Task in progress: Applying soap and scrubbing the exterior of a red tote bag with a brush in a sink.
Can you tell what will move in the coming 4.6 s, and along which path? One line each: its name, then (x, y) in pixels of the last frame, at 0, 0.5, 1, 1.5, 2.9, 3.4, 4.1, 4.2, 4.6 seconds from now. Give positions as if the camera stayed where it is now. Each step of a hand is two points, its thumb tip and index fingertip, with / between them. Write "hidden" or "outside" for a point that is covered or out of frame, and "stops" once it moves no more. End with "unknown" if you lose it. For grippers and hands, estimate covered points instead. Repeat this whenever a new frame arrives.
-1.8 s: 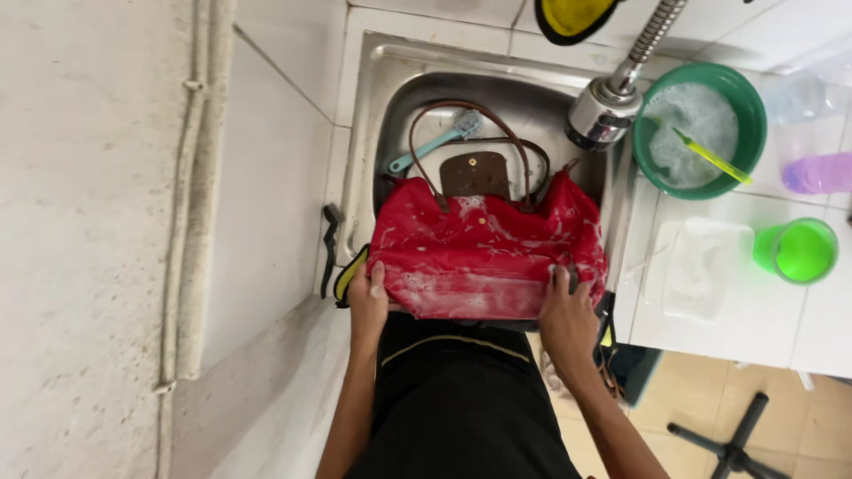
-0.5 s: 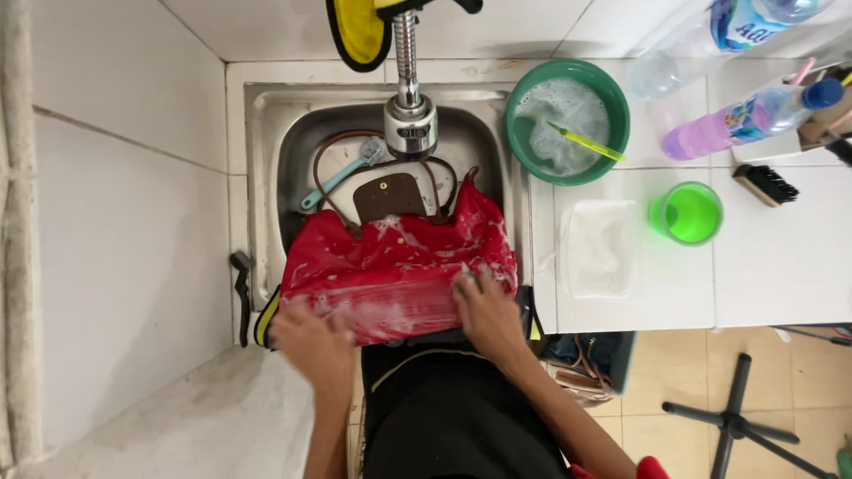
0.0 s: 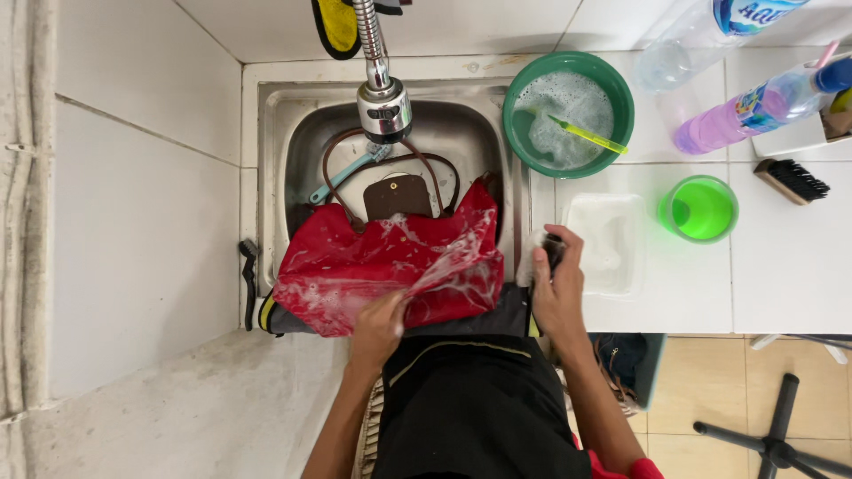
red tote bag with brown handles: (390, 266) (389, 267) (391, 269) (388, 268) (409, 268) stops
black scrub brush with white bristles: (549, 251) (498, 277) (523, 308) (498, 285) (521, 274) (516, 277) (479, 321) (480, 315) (469, 316)
left hand: (404, 302)/(408, 294) (464, 302)/(448, 266) (432, 316)/(434, 318) (419, 309)/(422, 308) (469, 328)/(464, 338) (471, 328)/(455, 335) (465, 324)/(447, 330) (471, 328)/(450, 330) (463, 328)/(448, 330)
right hand: (541, 251)/(548, 231) (485, 281)/(484, 264) (506, 309)/(502, 301) (471, 286)/(483, 301) (504, 278)/(510, 265) (504, 282)/(500, 272) (469, 327)/(469, 318) (468, 322)/(470, 312) (456, 321)/(456, 314)

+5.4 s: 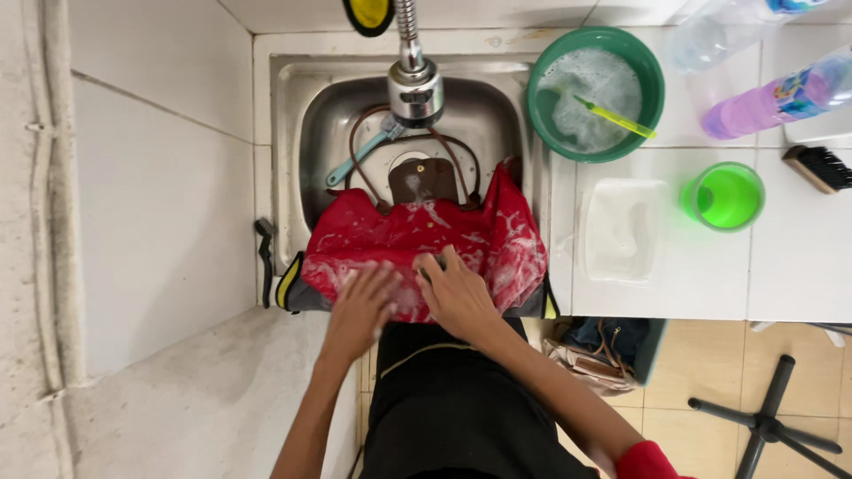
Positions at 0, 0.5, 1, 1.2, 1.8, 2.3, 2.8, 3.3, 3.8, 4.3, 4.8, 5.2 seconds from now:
black scrub brush with white bristles: (433, 266) (489, 274) (625, 231) (622, 230) (398, 263) (334, 275) (342, 280) (370, 309) (417, 290) (460, 285) (343, 276) (452, 272)
left hand: (397, 307)/(404, 275) (338, 277)/(304, 257) (431, 291)/(440, 275) (439, 287)/(445, 277) (299, 279)/(307, 280) (313, 279)/(308, 275) (305, 281)/(305, 283) (305, 286)/(306, 279) (307, 279)/(306, 274) (301, 271)/(304, 272) stops
right hand: (418, 279)/(421, 269) (472, 283)/(478, 272) (612, 241)/(649, 200) (605, 240)/(641, 213) (383, 276)/(397, 242) (327, 285)/(325, 259) (332, 287)/(335, 267) (365, 318)/(355, 299) (405, 306)/(405, 279) (453, 288)/(457, 277) (338, 289)/(326, 273) (439, 278)/(435, 262)

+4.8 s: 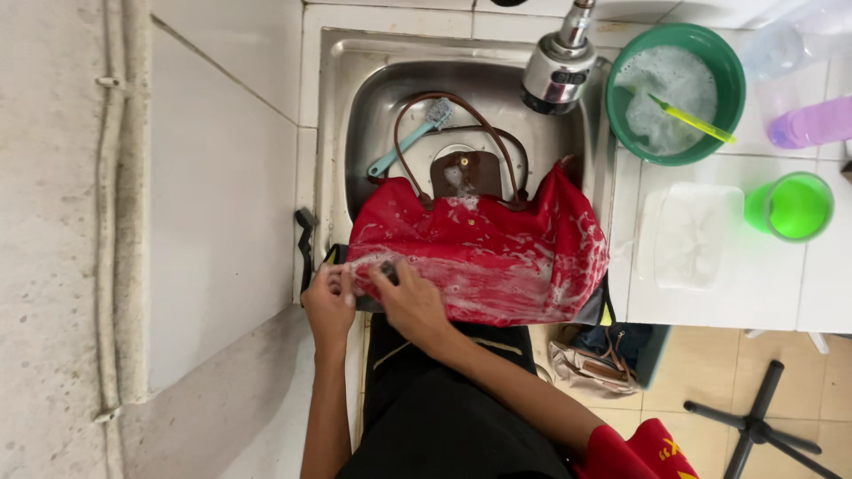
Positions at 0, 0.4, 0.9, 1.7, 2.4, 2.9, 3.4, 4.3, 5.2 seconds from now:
black scrub brush with white bristles: (389, 274) (509, 275) (583, 270) (597, 242) (577, 321) (593, 238) (578, 268) (564, 228) (542, 228)
left hand: (347, 269)/(351, 271) (349, 268)/(351, 271) (352, 265)/(351, 271) (354, 267)/(349, 270) (588, 263)/(571, 263) (551, 275)/(560, 270) (562, 266)/(558, 268) (526, 249)/(517, 264) (515, 235)/(510, 225)
right hand: (383, 288)/(371, 270) (495, 281)/(492, 264) (569, 283)/(566, 263) (577, 255)/(581, 238) (564, 320)/(571, 308) (585, 236)/(601, 226) (569, 268)/(582, 259) (557, 221)/(576, 218) (521, 230)/(554, 219)

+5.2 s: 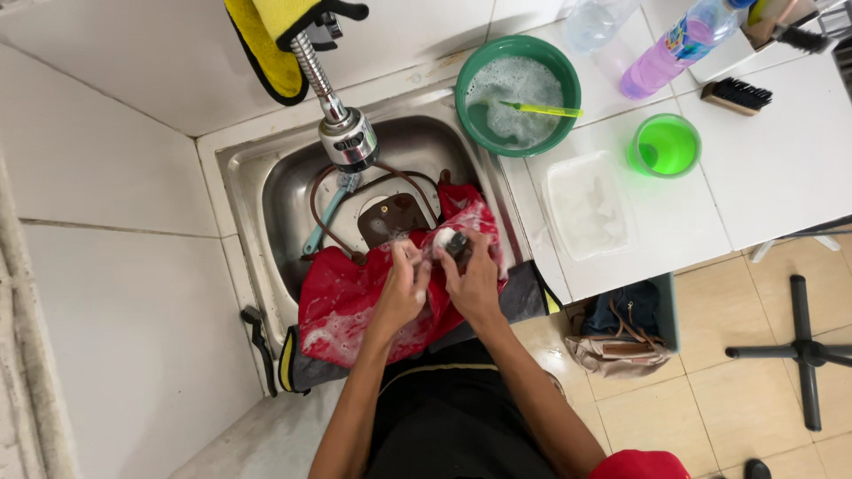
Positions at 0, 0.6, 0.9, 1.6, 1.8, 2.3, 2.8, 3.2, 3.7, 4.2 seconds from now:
red tote bag with brown handles: (389, 286) (401, 285) (402, 286) (418, 319) (413, 320) (416, 316) (383, 299) (397, 292) (398, 292) (390, 299)
black scrub brush with white bristles: (453, 245) (494, 234) (496, 231) (535, 264) (493, 283) (476, 215) (450, 200) (514, 269) (597, 202) (562, 218)
left hand: (429, 261)/(420, 254) (448, 346)/(464, 301) (378, 350)/(381, 338) (400, 423)/(413, 407) (381, 398)/(362, 398) (305, 322)/(307, 334) (290, 348)/(291, 353) (312, 354)/(286, 361) (542, 312)/(539, 268) (327, 393)/(314, 391)
right hand: (435, 253)/(460, 234) (462, 237)/(493, 221) (498, 251)/(506, 220) (524, 272)/(526, 259) (492, 294)/(489, 273) (472, 223)/(483, 210) (446, 201)/(447, 191) (502, 280)/(511, 261) (585, 214)/(597, 184) (552, 208)/(575, 188)

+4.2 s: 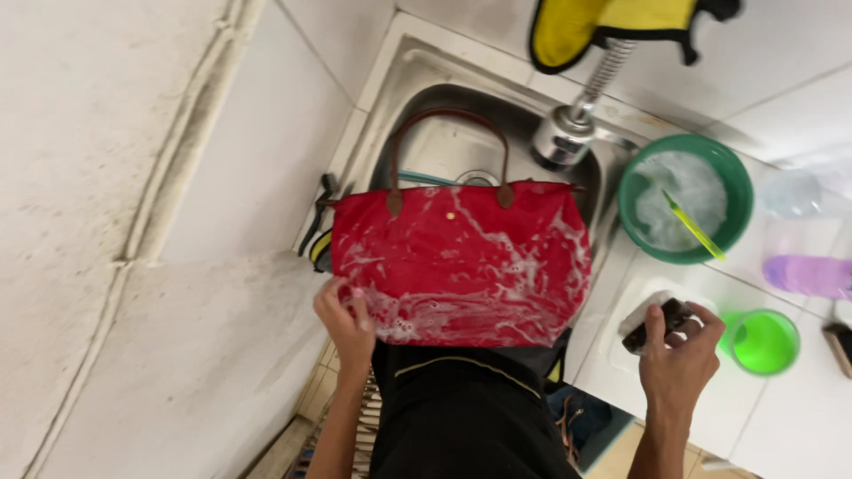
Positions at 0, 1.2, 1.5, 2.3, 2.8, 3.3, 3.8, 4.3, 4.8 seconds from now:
black scrub brush with white bristles: (654, 323) (333, 268) (343, 220) (351, 215) (353, 249) (350, 294) (390, 255) (404, 257) (381, 244)
left hand: (356, 291)/(346, 281) (346, 288)/(355, 297) (337, 272)/(347, 262) (330, 273)/(344, 270) (322, 273)/(343, 274) (319, 280)/(348, 279) (336, 277)/(342, 275) (393, 254)/(392, 223) (381, 259)/(379, 232)
right hand: (655, 310)/(687, 310) (331, 285)/(324, 271) (330, 222)/(332, 205) (341, 227)/(339, 206) (342, 261)/(334, 243) (355, 311)/(340, 297) (375, 270)/(370, 261) (394, 258)/(394, 247) (367, 252)/(375, 242)

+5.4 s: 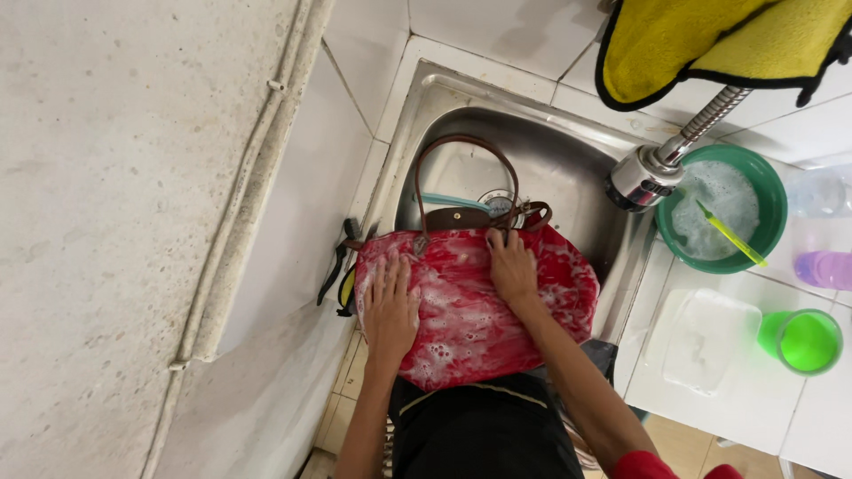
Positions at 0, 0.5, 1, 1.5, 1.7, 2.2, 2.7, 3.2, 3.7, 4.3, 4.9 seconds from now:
red tote bag with brown handles: (473, 299) (470, 298) (467, 296) (469, 297) (470, 297) (466, 298) (466, 290) (479, 302) (492, 319) (492, 324) (489, 326)
black scrub brush with white bristles: (502, 238) (444, 233) (430, 241) (433, 251) (458, 244) (473, 260) (575, 251) (617, 265) (629, 361) (702, 336) (575, 274)
left hand: (416, 289)/(406, 258) (419, 285)/(409, 253) (417, 283)/(403, 252) (421, 282)/(406, 251) (421, 282)/(406, 250) (418, 283)/(405, 252) (467, 310)/(455, 284) (358, 335)/(351, 325) (586, 413)/(576, 356) (571, 373)/(534, 310) (550, 370)/(518, 307)
right hand: (491, 248)/(492, 236) (432, 241)/(440, 224) (426, 235)/(433, 222) (430, 266)/(433, 241) (457, 257)/(459, 224) (467, 274)/(476, 245) (566, 254)/(580, 253) (605, 287)/(609, 264) (606, 355)/(635, 349) (692, 344)/(709, 326) (560, 282)/(570, 267)

